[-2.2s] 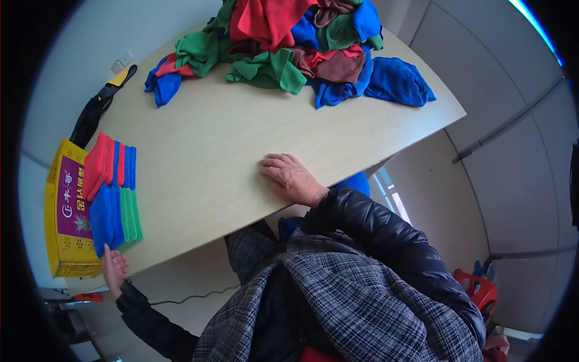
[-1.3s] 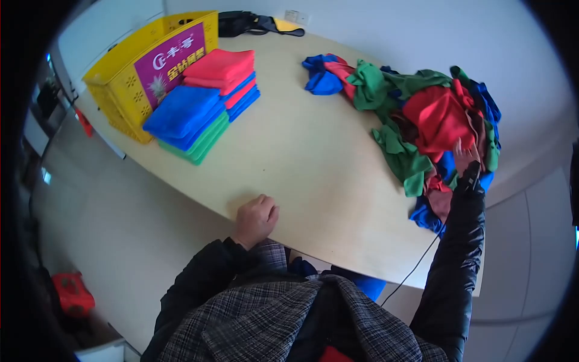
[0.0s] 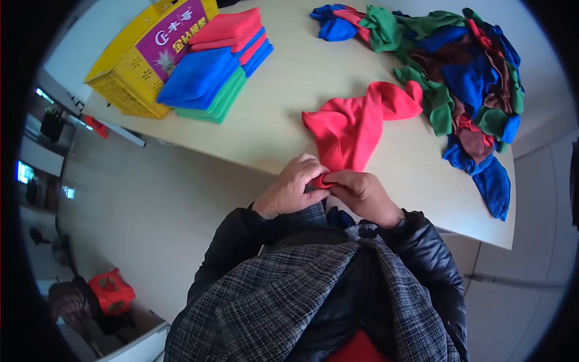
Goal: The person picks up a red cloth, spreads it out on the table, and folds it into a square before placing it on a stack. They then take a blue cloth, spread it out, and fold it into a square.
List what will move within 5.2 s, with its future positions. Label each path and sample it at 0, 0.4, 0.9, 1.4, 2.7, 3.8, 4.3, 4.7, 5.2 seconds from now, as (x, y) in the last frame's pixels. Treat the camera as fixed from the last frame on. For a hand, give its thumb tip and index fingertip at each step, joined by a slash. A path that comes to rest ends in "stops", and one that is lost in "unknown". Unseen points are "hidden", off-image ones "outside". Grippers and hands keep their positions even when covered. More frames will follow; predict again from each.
red cloth: (357, 127) (357, 124) (361, 128) (332, 128) (374, 130) (309, 141) (312, 141) (388, 171) (415, 191)
left hand: (321, 188)/(327, 171) (333, 194)/(335, 169) (320, 182)/(319, 170) (245, 101)/(237, 98) (331, 142)/(328, 137) (233, 97)/(241, 87) (224, 88)/(235, 77) (360, 97)/(362, 97) (443, 148)/(444, 147)
right hand: (332, 194)/(325, 182) (337, 190)/(330, 179) (347, 192)/(342, 178) (401, 189)/(398, 183) (336, 159)/(339, 153) (371, 137)/(374, 114) (379, 139)/(378, 135) (397, 221)/(396, 220) (393, 238)/(394, 237)

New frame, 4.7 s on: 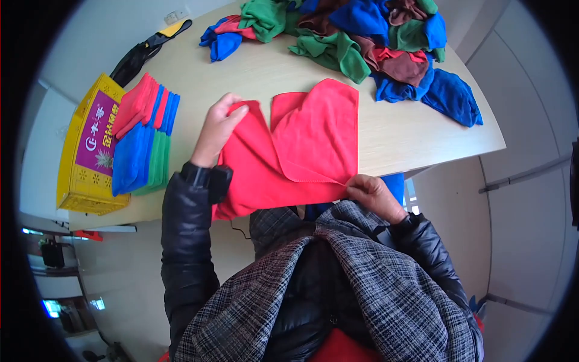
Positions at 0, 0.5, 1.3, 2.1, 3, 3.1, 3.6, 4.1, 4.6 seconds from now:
red cloth: (294, 154) (338, 155) (319, 18) (292, 137) (278, 130) (278, 131) (280, 135) (282, 136) (288, 140)
left hand: (238, 104)/(241, 102) (366, 92)/(367, 90) outside (267, 184)/(271, 179) (272, 162)/(268, 160) (271, 158)/(265, 157) (271, 158)/(264, 157) (271, 163)/(267, 157) (281, 170)/(278, 162)
right hand: (347, 191)/(346, 190) (355, 208)/(357, 206) (447, 32)/(448, 25) (327, 153)/(324, 145) (278, 154)/(275, 145) (279, 156)/(275, 147) (281, 165)/(277, 156) (283, 168)/(281, 158) (293, 168)/(290, 160)

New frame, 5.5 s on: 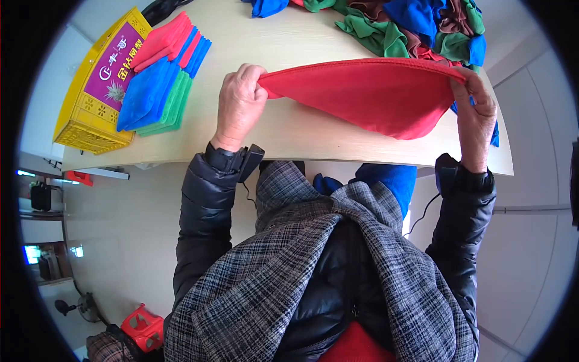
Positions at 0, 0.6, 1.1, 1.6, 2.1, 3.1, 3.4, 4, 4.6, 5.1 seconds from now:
red cloth: (371, 92) (354, 120) (354, 124) (356, 124) (360, 123) (337, 68) (330, 6) (314, 102) (314, 110) (314, 110)
left hand: (256, 88)/(263, 74) (278, 117)/(278, 102) (284, 121)/(278, 118) (290, 104)/(287, 101) (281, 94)/(279, 92) outside outside (233, 142)/(236, 138) (259, 137)/(257, 124) (281, 139)/(272, 112)
right hand: (452, 79)/(448, 71) (424, 130)/(418, 128) (425, 139)/(420, 138) (425, 140)/(420, 137) (432, 135)/(426, 130) (459, 32)/(450, 26) (450, 12)/(444, 7) (385, 157)/(383, 149) (359, 116)/(357, 100) (353, 79)/(361, 62)

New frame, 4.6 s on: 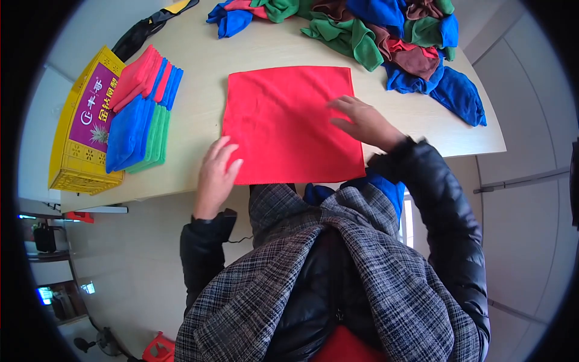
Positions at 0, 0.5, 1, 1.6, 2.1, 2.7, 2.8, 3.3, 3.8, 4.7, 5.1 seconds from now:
red cloth: (291, 125) (291, 125) (291, 125) (291, 125) (291, 125) (291, 125) (291, 125) (286, 141) (289, 117) (290, 132) (291, 134)
left hand: (238, 163)/(235, 150) (260, 161)/(247, 135) (258, 161)/(246, 134) (256, 93)/(243, 76) (270, 150)/(260, 125) (239, 186)/(239, 159) (235, 185)/(237, 162) (211, 184)/(209, 179) (232, 99)/(229, 101) (230, 148)/(215, 130) (227, 149)/(213, 132)
right hand: (333, 126)/(329, 109) (324, 86)/(331, 67) (331, 94)/(337, 71) (314, 89)/(322, 67) (303, 157)/(305, 127) (367, 174)/(361, 143) (359, 172)/(347, 144) (353, 183)/(343, 164) (340, 98)/(341, 106) (362, 127)/(364, 117) (362, 127)/(366, 118)

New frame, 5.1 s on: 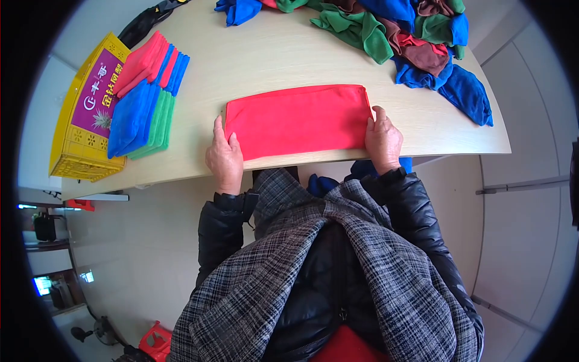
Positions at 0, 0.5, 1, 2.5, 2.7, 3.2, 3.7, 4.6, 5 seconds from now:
red cloth: (299, 121) (297, 119) (297, 119) (297, 119) (297, 119) (291, 122) (282, 111) (329, 112) (313, 111)
left hand: (232, 135)/(219, 117) (276, 131)/(273, 105) (264, 124)/(252, 104) (264, 119)/(253, 100) (241, 122)/(226, 115) (234, 121)/(235, 116) (234, 89)/(239, 82) (337, 93)/(327, 96) (312, 126)/(306, 101)
right hand: (371, 119)/(375, 109) (321, 123)/(323, 98) (350, 107)/(359, 86) (311, 116)/(317, 91) unknown

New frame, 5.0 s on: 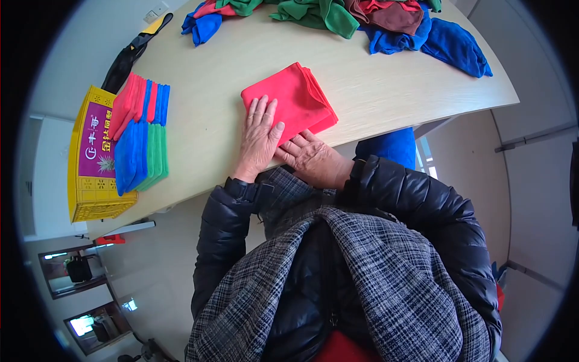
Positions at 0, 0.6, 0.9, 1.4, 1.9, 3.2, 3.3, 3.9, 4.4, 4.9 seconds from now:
left hand: (282, 123)/(272, 100) (285, 146)/(277, 116) (270, 159)/(259, 132) (275, 147)/(270, 132) (274, 148)/(270, 136) (274, 133)/(256, 106) (281, 143)/(265, 114) (272, 155)/(272, 130) (276, 149)/(269, 130) unknown
right hand: (293, 170)/(275, 148) (273, 114)/(273, 89) (278, 110)/(278, 85) (282, 127)/(275, 99) (310, 125)/(292, 106) (281, 103)/(283, 78) (281, 104)/(283, 79) (280, 116)/(279, 87) (290, 143)/(277, 122) (321, 126)/(305, 108)

